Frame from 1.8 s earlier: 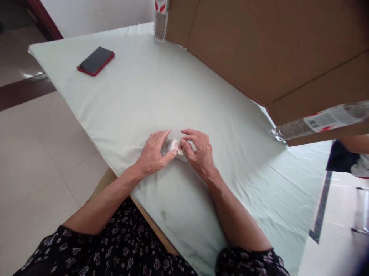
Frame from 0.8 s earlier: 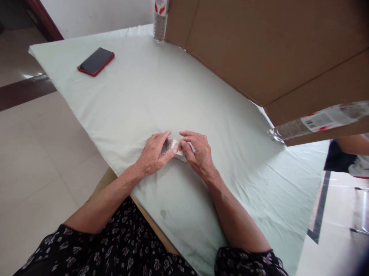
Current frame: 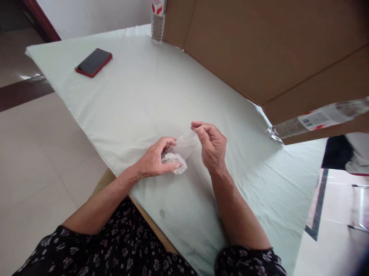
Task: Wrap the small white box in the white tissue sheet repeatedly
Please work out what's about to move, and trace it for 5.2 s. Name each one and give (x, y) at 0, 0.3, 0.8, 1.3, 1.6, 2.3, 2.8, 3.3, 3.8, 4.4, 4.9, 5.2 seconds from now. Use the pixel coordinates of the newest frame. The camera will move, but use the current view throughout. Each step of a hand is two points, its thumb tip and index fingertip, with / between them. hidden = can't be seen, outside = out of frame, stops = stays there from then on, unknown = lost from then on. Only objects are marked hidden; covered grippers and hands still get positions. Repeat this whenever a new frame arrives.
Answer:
small white box with red logo: (174, 163) hidden hidden hidden (171, 158) (176, 152) (176, 152) (176, 152) (176, 152) (223, 157) stops
white translucent tissue sheet: (180, 153) (183, 154) (176, 146) (173, 154) (179, 142) (183, 140) (183, 139) (178, 140) (176, 152) (175, 148) (172, 148) (171, 148)
left hand: (178, 164)/(177, 146) (179, 163)/(177, 157) (177, 154)/(173, 134) (171, 153)/(176, 135) (170, 145)/(169, 129) (152, 139)/(153, 142) (161, 143)/(164, 133) (164, 146)/(167, 142) (160, 166)/(166, 151) (167, 167)/(167, 146) (164, 165)/(165, 142) (157, 159)/(157, 142)
right hand: (198, 128)/(195, 132) (206, 125)/(199, 128) (184, 139)/(186, 143) (175, 146)/(178, 147) (195, 137)/(192, 142) (202, 133)/(198, 138) (209, 133)/(207, 129) (196, 147)/(187, 141) (184, 161)/(182, 149) (222, 160)/(229, 149) (173, 159)/(176, 140) (173, 159)/(176, 141)

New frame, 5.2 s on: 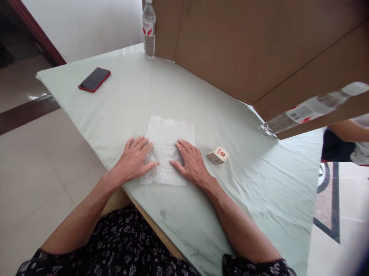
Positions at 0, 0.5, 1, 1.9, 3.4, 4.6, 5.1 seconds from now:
small white box with red logo: (218, 156) (218, 156) (218, 156) (170, 149) stops
white translucent tissue sheet: (168, 150) (168, 150) (170, 150) (170, 150) (170, 150) (171, 139) (170, 140)
left hand: (156, 162)/(155, 145) (163, 168)/(159, 142) (164, 169)/(161, 143) (164, 170)/(161, 141) (151, 181)/(157, 173) (167, 146)/(164, 148) (167, 147)/(164, 149)
right hand: (171, 161)/(173, 144) (171, 161)/(174, 144) (212, 156)/(216, 140) (173, 156)/(169, 142) (178, 170)/(175, 161) (175, 146)/(177, 147) (176, 147)/(177, 149)

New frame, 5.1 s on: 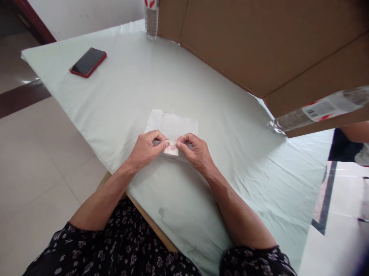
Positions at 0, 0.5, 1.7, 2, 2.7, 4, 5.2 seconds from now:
white translucent tissue sheet: (172, 135) (172, 137) (169, 133) (170, 133) (172, 133) (183, 138) (183, 137)
left hand: (169, 143)/(165, 145) (168, 143)/(165, 146) (148, 143)/(140, 136) (152, 143)/(146, 140) (152, 143)/(146, 147) (168, 150)/(174, 151) (171, 149)/(175, 149)
right hand: (178, 143)/(179, 146) (181, 139)/(181, 141) (167, 152)/(163, 148) (166, 152)/(163, 149) (167, 150)/(163, 150) (200, 151)/(201, 144) (185, 146)/(195, 128)

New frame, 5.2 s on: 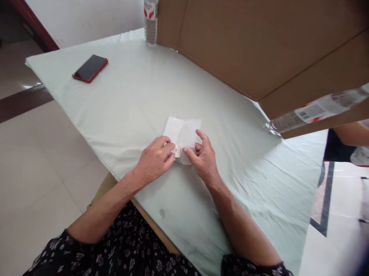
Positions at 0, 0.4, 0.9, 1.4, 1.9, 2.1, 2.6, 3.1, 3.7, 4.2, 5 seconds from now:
white translucent tissue sheet: (182, 140) (179, 136) (176, 135) (177, 137) (177, 134) (176, 135) (176, 136) (176, 136) (177, 138) (173, 152) (170, 158)
left hand: (171, 151)/(175, 151) (172, 151)/(175, 151) (171, 153)/(174, 138) (171, 151)/(175, 138) (171, 150)/(181, 142) (171, 150)/(180, 145) (172, 150)/(179, 147) (171, 151)/(180, 146) (169, 149)/(173, 144) (170, 150)/(170, 138) (162, 160)/(173, 143)
right hand: (184, 147)/(193, 130) (177, 146)/(187, 127) (177, 154)/(180, 127) (185, 147)/(188, 125) (182, 140)/(182, 123) (182, 139)/(183, 124) (178, 126)/(185, 116) (177, 123)/(180, 122) (176, 127)/(180, 130) (173, 152)/(171, 152) (171, 164)/(167, 159)

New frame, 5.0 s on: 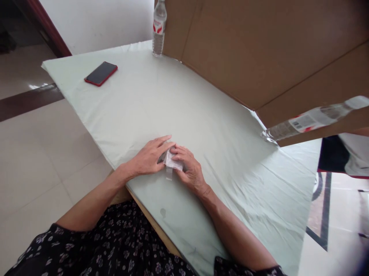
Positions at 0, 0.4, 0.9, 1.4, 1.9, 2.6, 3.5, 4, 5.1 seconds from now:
small white box with red logo: hidden hidden (174, 158) (173, 157) (172, 158) (171, 158) (169, 154) (171, 154) (170, 151)
white translucent tissue sheet: (172, 159) (175, 158) (174, 154) (174, 151) (173, 152) (171, 152) (168, 152) (171, 152) (169, 150)
left hand: (164, 161)/(175, 145) (172, 157)/(177, 146) (169, 151)/(166, 153) (171, 155)/(176, 146) (170, 156)/(175, 146) (169, 156)/(175, 143) (169, 150)/(171, 143) (169, 150)/(168, 136) (162, 145)/(161, 134)
right hand: (173, 165)/(170, 159) (175, 160)/(171, 156) (166, 163)/(170, 141) (169, 158)/(174, 137) (170, 156)/(174, 137) (173, 134)/(176, 128) (174, 152)/(169, 149) (183, 155)/(185, 140) (173, 157)/(180, 133)

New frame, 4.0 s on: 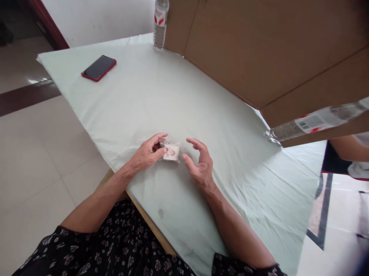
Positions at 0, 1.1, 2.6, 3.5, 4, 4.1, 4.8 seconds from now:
small white box with red logo: (171, 153) (169, 150) (166, 152) (163, 148) (168, 160) (167, 164) hidden
white translucent tissue sheet: (171, 152) (168, 150) (166, 152) (163, 148) (170, 159) (170, 160) (173, 159)
left hand: (168, 149)/(168, 135) (161, 145)/(161, 132) (155, 145)/(160, 131) (159, 147)/(164, 138) (160, 163)/(169, 140) (160, 163)/(168, 143) (169, 154)/(169, 159)
right hand: (182, 155)/(185, 140) (172, 157)/(180, 132) (173, 155)/(172, 143) (168, 145)/(164, 147) (186, 132)/(182, 134) (189, 131)/(186, 133) (197, 127)/(194, 131)

